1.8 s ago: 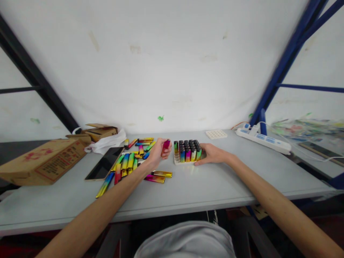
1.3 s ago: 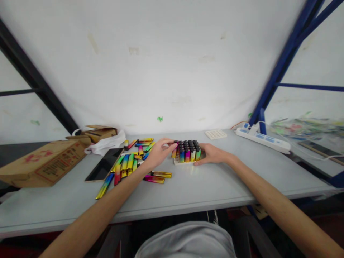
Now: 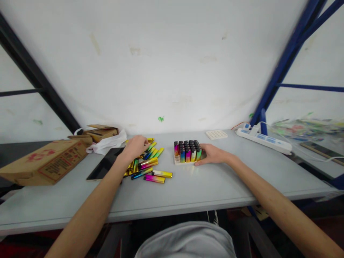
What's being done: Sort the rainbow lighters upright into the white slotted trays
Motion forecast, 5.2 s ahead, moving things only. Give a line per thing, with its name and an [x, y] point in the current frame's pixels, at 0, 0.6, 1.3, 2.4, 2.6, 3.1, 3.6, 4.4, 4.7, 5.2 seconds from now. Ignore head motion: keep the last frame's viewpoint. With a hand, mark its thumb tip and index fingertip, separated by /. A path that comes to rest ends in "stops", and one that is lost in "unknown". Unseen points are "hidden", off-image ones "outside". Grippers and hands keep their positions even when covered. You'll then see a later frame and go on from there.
green and gold lighter: hidden [153, 139] [166, 146] [169, 145] [177, 151] stops
silver and gold lighter: hidden hidden hidden hidden hidden hidden hidden [154, 146] [149, 144] [156, 136]
left hand: [149, 145]/[147, 146] [153, 140]/[151, 139] [171, 137]/[171, 138] [175, 140]/[173, 144] [178, 148]/[178, 146] [177, 151]/[178, 148] [150, 137]/[149, 134] [154, 148]/[153, 149] [152, 147]/[152, 146] [161, 134]/[158, 131]

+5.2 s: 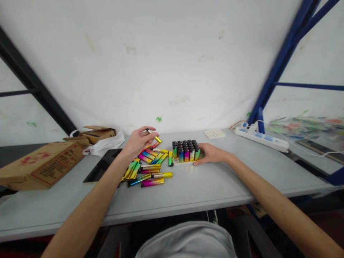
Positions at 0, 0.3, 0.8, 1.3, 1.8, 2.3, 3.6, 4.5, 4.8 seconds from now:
silver and gold lighter: [154, 136] [157, 139] [164, 143] [166, 141] [166, 143] [164, 141] [175, 152] stops
green and gold lighter: [170, 158] [170, 158] [170, 158] [170, 158] [170, 158] [170, 158] [170, 158] [166, 149] [165, 147]
left hand: [159, 134]/[156, 131] [164, 135]/[160, 139] [170, 142]/[164, 149] [173, 139]/[167, 148] [170, 144]/[165, 151] [172, 141]/[166, 144] [178, 155]/[180, 142] [171, 156]/[171, 144] [164, 136]/[160, 147]

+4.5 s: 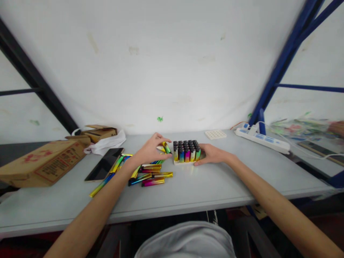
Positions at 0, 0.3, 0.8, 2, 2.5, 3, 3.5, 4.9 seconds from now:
green and gold lighter: [167, 148] [166, 147] [164, 144] [163, 144] [164, 142] [172, 152] [176, 154] [184, 135]
left hand: [171, 156]/[171, 144] [165, 136]/[161, 147] [169, 135]/[166, 147] [166, 139]/[164, 149] [167, 135]/[169, 142] [178, 147]/[173, 148] [178, 155]/[181, 151] [174, 152]/[178, 143]
right hand: [195, 167]/[191, 153] [195, 166]/[192, 154] [196, 166]/[192, 153] [195, 166]/[191, 152] [196, 167]/[191, 153] [195, 166]/[191, 153] [196, 167]/[191, 152] [193, 157]/[196, 148]

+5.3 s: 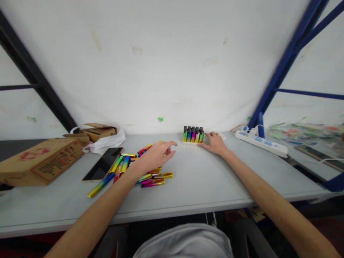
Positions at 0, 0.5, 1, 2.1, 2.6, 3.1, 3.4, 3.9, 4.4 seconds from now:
white slotted tray: [221, 136] [209, 153] [199, 157] [187, 155] [185, 156] [185, 156] [184, 156] [180, 156] [179, 157]
red and gold lighter: hidden [159, 144] [158, 142] [168, 142] [165, 142] [164, 143] [165, 143] [183, 146] [187, 147]
left hand: [175, 152]/[178, 147] [159, 151]/[158, 150] [157, 149]/[160, 146] [169, 137]/[167, 132] [169, 134]/[169, 136] [167, 138]/[165, 146] [167, 136]/[169, 144] [183, 146]/[184, 144] [186, 147]/[188, 146]
right hand: [199, 144]/[205, 135] [202, 150]/[201, 148] [200, 166]/[192, 150] [193, 165]/[188, 146] [195, 165]/[192, 151] [194, 165]/[192, 150] [194, 165]/[192, 150] [190, 167]/[189, 152] [189, 167]/[187, 152]

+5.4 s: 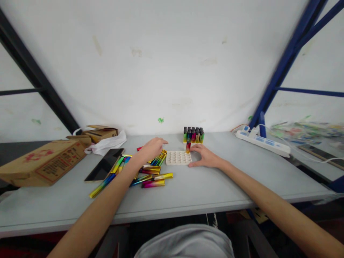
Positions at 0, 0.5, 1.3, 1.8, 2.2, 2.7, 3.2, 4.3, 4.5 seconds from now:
silver and gold lighter: hidden [163, 142] [171, 144] [171, 146] [175, 151] [181, 150] [187, 151] stops
left hand: [163, 148]/[169, 145] [161, 143]/[163, 143] [178, 141]/[172, 150] [177, 146]/[174, 152] [181, 148]/[179, 154] [186, 151]/[187, 152] [191, 152]/[189, 154] [189, 151]/[189, 145] [188, 151]/[189, 145]

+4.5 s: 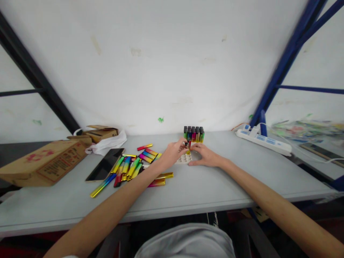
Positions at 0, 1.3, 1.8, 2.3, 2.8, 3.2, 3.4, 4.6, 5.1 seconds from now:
green and gold lighter: hidden [163, 155] [163, 138] [168, 142] [170, 147] [172, 148] [179, 148] [189, 150] [189, 150]
left hand: [188, 150]/[189, 144] [166, 159]/[160, 159] [170, 139]/[169, 138] [176, 140]/[171, 148] [174, 143]/[170, 152] [176, 142]/[175, 149] [182, 145]/[182, 147] [187, 151]/[186, 144] [163, 155]/[160, 154]

